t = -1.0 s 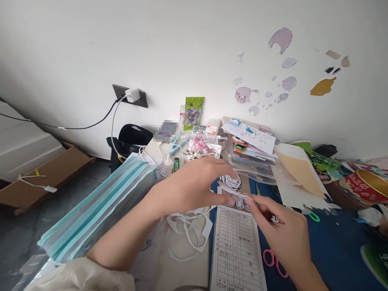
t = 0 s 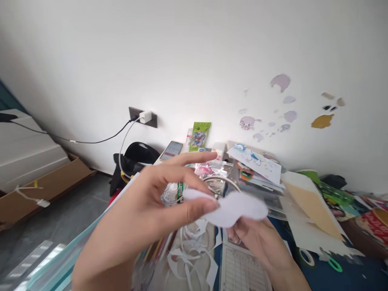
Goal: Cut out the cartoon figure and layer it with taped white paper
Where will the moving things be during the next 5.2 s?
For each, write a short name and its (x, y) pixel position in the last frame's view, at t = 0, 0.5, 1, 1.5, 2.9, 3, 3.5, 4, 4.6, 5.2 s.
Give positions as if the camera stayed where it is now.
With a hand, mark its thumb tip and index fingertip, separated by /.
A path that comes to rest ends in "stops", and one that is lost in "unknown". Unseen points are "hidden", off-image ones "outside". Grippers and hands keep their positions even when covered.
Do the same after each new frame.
white cartoon figure cutout: (228, 208) (269, 264) (279, 264) (278, 262) (278, 260) (278, 260) (276, 259) (272, 255) (284, 263) (289, 265)
thin white tape roll with yellow core: (222, 191) (277, 219) (281, 227) (278, 230) (295, 230) (288, 230) (287, 230) (283, 226) (283, 220) (290, 226)
left hand: (216, 192)/(208, 200) (258, 256)/(263, 264) (263, 254)/(271, 261) (263, 249)/(265, 260) (268, 253)/(268, 259) (264, 250)/(268, 256) (257, 244)/(264, 254) (261, 245)/(263, 249) (274, 256)/(276, 262) (280, 259)/(286, 263)
right hand: (241, 209)/(232, 217) (272, 216)/(265, 229) (280, 224)/(271, 236) (276, 225)/(263, 230) (307, 220)/(291, 233) (298, 223)/(284, 233) (298, 235)/(283, 236) (287, 217)/(283, 221) (278, 213)/(284, 219) (297, 215)/(300, 217)

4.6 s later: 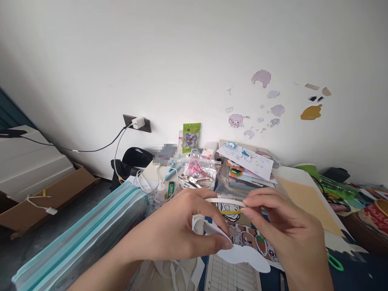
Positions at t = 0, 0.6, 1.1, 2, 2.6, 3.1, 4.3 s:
white cartoon figure cutout: (239, 252) (237, 252) (238, 234) (221, 191) (223, 203) (224, 198) (216, 221)
thin white tape roll with yellow core: (227, 207) (224, 210) (229, 199) (262, 261) (269, 261) (257, 246) (282, 252)
left hand: (231, 247)/(232, 252) (231, 247)/(233, 251) (231, 229)/(230, 228) (221, 186)/(217, 188) (225, 202)/(222, 198) (233, 192)/(230, 199) (226, 200)/(228, 198)
right hand: (244, 205)/(246, 210) (254, 204)/(259, 206) (248, 196)/(251, 195) (247, 211)/(244, 220) (233, 205)/(233, 217) (231, 189)/(229, 202) (241, 209)/(245, 222)

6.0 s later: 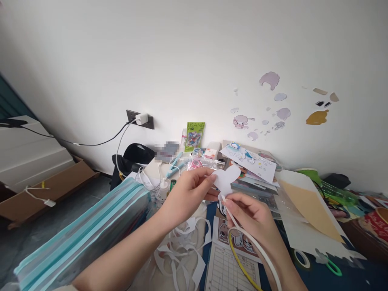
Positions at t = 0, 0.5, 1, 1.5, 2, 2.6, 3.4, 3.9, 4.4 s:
white cartoon figure cutout: (225, 179) (227, 180) (228, 181) (229, 181) (232, 183) (251, 236) (247, 245) (235, 231) (234, 251)
thin white tape roll with yellow core: (253, 261) (256, 262) (243, 261) (243, 256) (244, 243) (244, 201) (243, 229) (241, 252) hidden
left hand: (222, 176)/(222, 184) (225, 176)/(222, 183) (227, 177)/(226, 184) (228, 176)/(228, 184) (238, 202)/(231, 183) (228, 186)/(229, 197) (260, 234)/(255, 236) (256, 231)/(248, 229) (257, 235)/(249, 241)
right hand: (224, 196)/(222, 206) (224, 199)/(223, 210) (225, 198)/(224, 211) (225, 199)/(226, 211) (223, 199)/(230, 210) (257, 204)/(248, 206) (259, 221)/(267, 214) (256, 223)/(250, 223) (287, 235)/(280, 226)

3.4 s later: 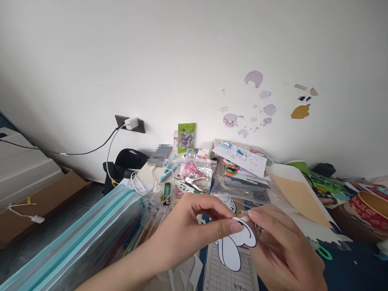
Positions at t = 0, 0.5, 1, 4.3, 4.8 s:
white cartoon figure cutout: (233, 241) (222, 228) (221, 249) (211, 227) (212, 229)
thin white tape roll with yellow core: (230, 225) (228, 249) hidden hidden (221, 238)
left hand: (245, 229)/(241, 231) (241, 227)/(234, 225) (242, 230)/(236, 237) (230, 210)/(233, 212) (231, 212)/(235, 214)
right hand: (246, 216)/(249, 209) (243, 218)/(236, 219) (275, 227)/(268, 219) unknown

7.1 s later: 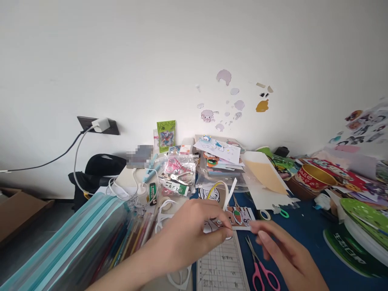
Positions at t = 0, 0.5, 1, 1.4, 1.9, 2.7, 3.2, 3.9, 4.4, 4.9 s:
white cartoon figure cutout: (216, 227) (211, 203) (206, 177) (213, 174) (190, 158) (194, 162) (196, 162) (204, 163) stops
thin white tape roll with yellow core: (219, 198) (207, 170) (222, 171) (217, 187) (212, 181) (208, 186) (212, 197) (216, 213) (214, 211) (213, 211)
left hand: (230, 231)/(233, 240) (219, 204)/(225, 207) (200, 192)/(213, 204) (192, 190)/(207, 190) (197, 168)/(195, 179) (201, 166)/(195, 178) (202, 171)/(193, 179) (204, 180)/(206, 166) (204, 179)/(205, 166) (205, 182)/(205, 169)
right hand: (255, 233)/(247, 227) (229, 171)/(229, 163) (238, 177)/(234, 190) (222, 179)/(217, 183) (226, 172)/(226, 172) (224, 178)/(221, 182) unknown

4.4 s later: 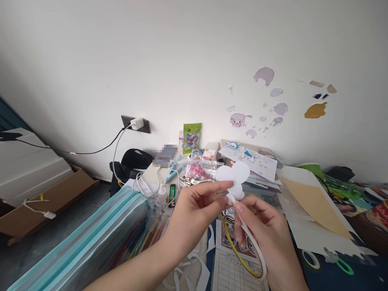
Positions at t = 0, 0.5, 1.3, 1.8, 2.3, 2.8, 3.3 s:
white cartoon figure cutout: (233, 179) (234, 179) (235, 179) (232, 178) (231, 178) (230, 259) (234, 263)
thin white tape roll with yellow core: (244, 246) (243, 244) (241, 239) (245, 241) (253, 254) (274, 203) (274, 208)
left hand: (233, 198)/(237, 183) (234, 202)/(236, 185) (235, 204)/(236, 188) (230, 195)/(232, 186) (228, 194)/(231, 186) (215, 190)/(226, 200) (260, 249)/(248, 243)
right hand: (234, 198)/(237, 217) (232, 197)/(237, 217) (231, 199)/(237, 218) (228, 197)/(232, 211) (225, 204)/(231, 214) (264, 224)/(247, 220) (263, 231)/(246, 223)

